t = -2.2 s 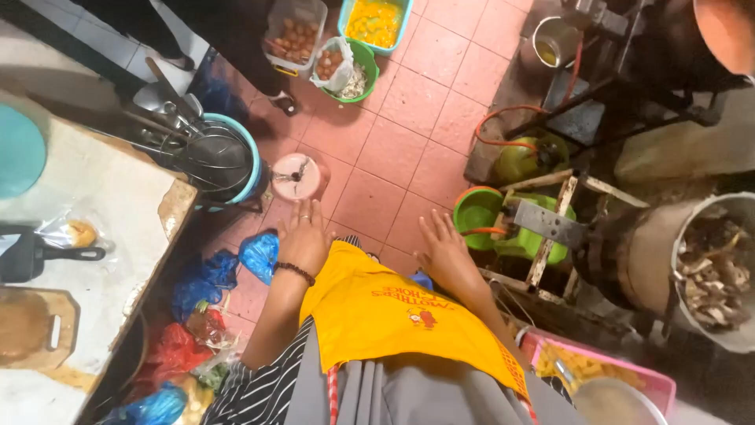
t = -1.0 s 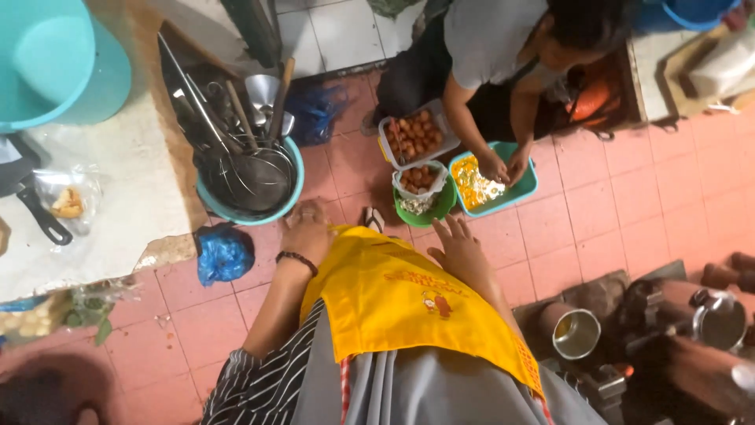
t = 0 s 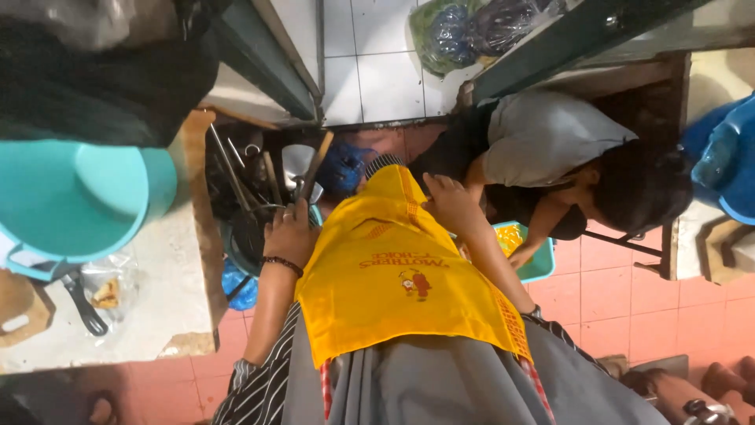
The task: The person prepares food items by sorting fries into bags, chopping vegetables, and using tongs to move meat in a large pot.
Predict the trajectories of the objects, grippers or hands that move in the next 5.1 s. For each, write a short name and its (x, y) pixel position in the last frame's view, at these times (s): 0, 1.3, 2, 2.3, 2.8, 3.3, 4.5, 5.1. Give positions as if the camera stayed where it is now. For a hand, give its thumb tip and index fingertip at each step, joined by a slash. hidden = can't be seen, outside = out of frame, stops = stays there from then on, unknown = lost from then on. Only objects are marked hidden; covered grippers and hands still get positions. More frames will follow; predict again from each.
left hand: (320, 231)/(301, 203) outside outside outside outside outside outside outside
right hand: (425, 205)/(427, 175) outside outside outside outside outside outside outside

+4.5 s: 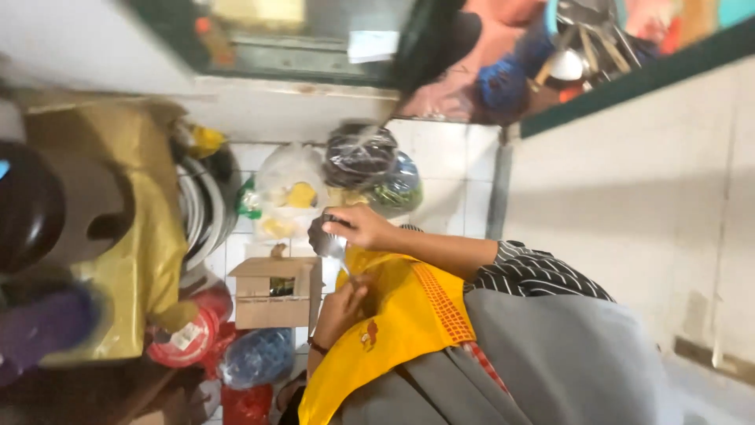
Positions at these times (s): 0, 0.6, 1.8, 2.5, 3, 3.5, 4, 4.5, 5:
shell-shaped metal serving spoon: (329, 244) (458, 152) outside outside outside outside outside outside outside
left hand: (358, 285)/(361, 276) (455, 151)/(451, 147) outside outside outside outside outside outside outside
right hand: (325, 227)/(325, 223) (493, 192)/(476, 196) outside outside outside outside outside outside outside

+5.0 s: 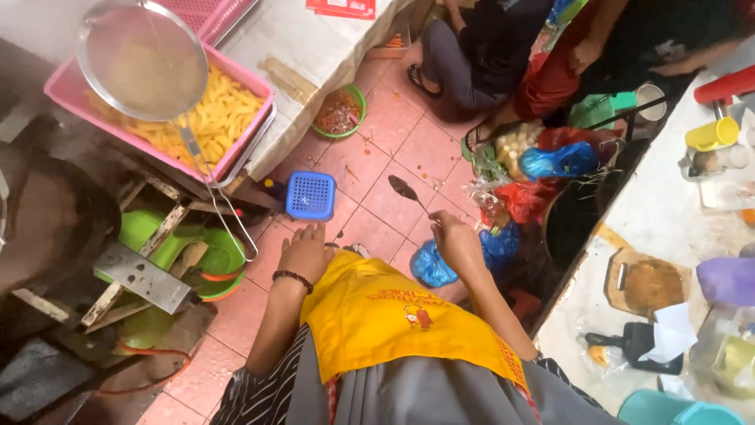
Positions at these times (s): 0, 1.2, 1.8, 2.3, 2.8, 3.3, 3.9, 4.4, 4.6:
shell-shaped metal serving spoon: (408, 192) outside outside outside outside outside outside outside outside
left hand: (333, 252)/(318, 224) (281, 79)/(259, 69) outside outside outside outside outside outside outside
right hand: (434, 226)/(434, 217) outside outside outside outside outside outside outside outside

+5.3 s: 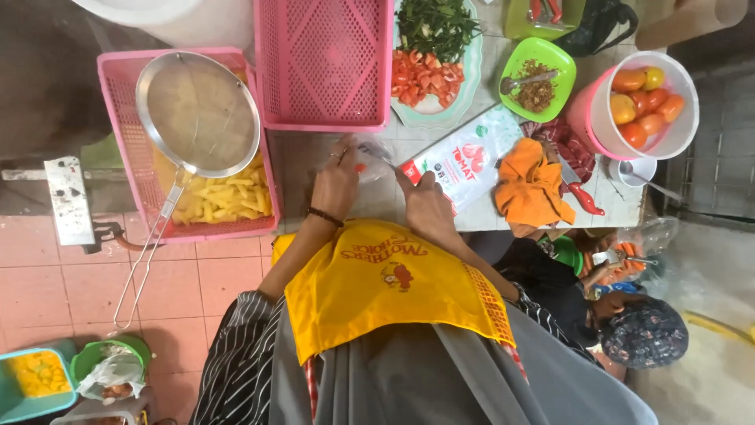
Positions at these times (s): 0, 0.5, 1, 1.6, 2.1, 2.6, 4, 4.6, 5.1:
shell-shaped metal serving spoon: (377, 156) (557, 105) (551, 103) (544, 109) (554, 113) (534, 94) (217, 180) (168, 206) (306, 138)
small clear plastic bag: (370, 163) (353, 160) (353, 160) (359, 162) (356, 161) (352, 158) (276, 247) (201, 316) (164, 303)
round metal mesh strainer: (198, 114) (198, 114) (198, 114) (198, 114) (198, 114) (198, 114) (198, 114) (185, 115) (321, 66)
left hand: (347, 167)/(353, 144) (341, 167)/(340, 139) (339, 168)/(339, 142) (341, 164)/(346, 142) (339, 163)/(344, 139) (331, 163)/(334, 138) (259, 262)/(258, 240) (195, 330)/(189, 314) (151, 311)/(150, 293)
right hand: (412, 205)/(399, 167) (561, 144)/(560, 130) (552, 127)/(552, 124) (540, 140)/(541, 134) (548, 148)/(549, 140) (537, 146)/(538, 131) (268, 225)/(287, 216) (155, 265)/(169, 258) (295, 191)/(300, 188)

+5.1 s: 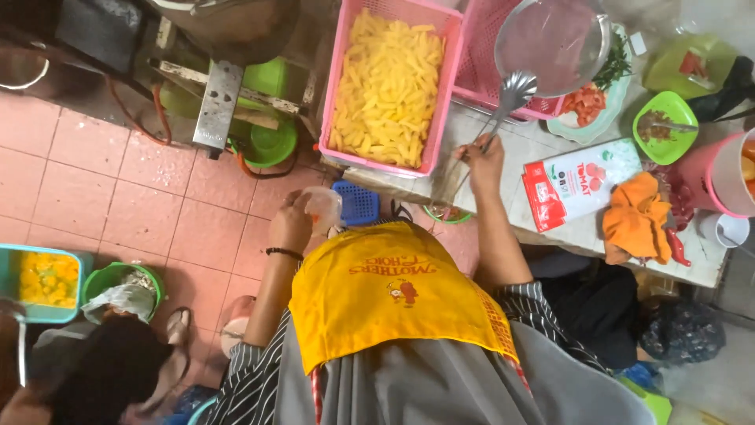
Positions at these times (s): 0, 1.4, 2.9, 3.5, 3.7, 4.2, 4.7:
shell-shaped metal serving spoon: (512, 97) (387, 134) (389, 133) (394, 138) (379, 148) (357, 172) (401, 111)
small clear plastic bag: (319, 209) (331, 193) (330, 184) (334, 183) (337, 178) (347, 169) (316, 169)
round metal mesh strainer: (552, 41) (521, 23) stops
left hand: (305, 212)/(310, 195) (314, 198)/(316, 185) (309, 195)/(314, 172) (315, 194)/(317, 169) (320, 188)/(323, 162) (327, 193)/(323, 158) (301, 186)/(295, 150)
right hand: (470, 145)/(480, 142) (397, 139)/(389, 134) (426, 158)/(418, 151) (429, 162)/(422, 156) (422, 171)/(413, 164) (409, 205)/(381, 171) (438, 164)/(429, 138)

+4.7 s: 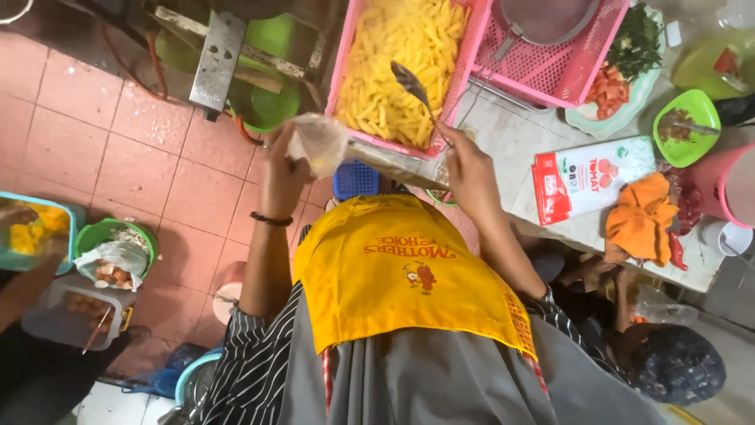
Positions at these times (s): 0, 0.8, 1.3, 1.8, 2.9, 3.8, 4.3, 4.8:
shell-shaped metal serving spoon: (414, 89) (403, 109) (413, 115) stops
small clear plastic bag: (317, 144) (245, 80) (333, 95) (334, 98) (466, 191) (497, 121) (497, 121) (490, 116)
left hand: (300, 161)/(296, 121) (192, 94)/(200, 87) (257, 99)/(282, 74) (252, 96)/(280, 69) (421, 195)/(449, 172) (456, 194)/(457, 161) (464, 183)/(456, 160) (485, 140)/(491, 122)
right hand: (449, 150)/(442, 122) (425, 163)/(419, 133) (372, 132)/(365, 111) (379, 129)/(366, 129) (488, 182)/(496, 171) (555, 181)/(562, 183) (570, 173)/(580, 164) (496, 123)/(507, 114)

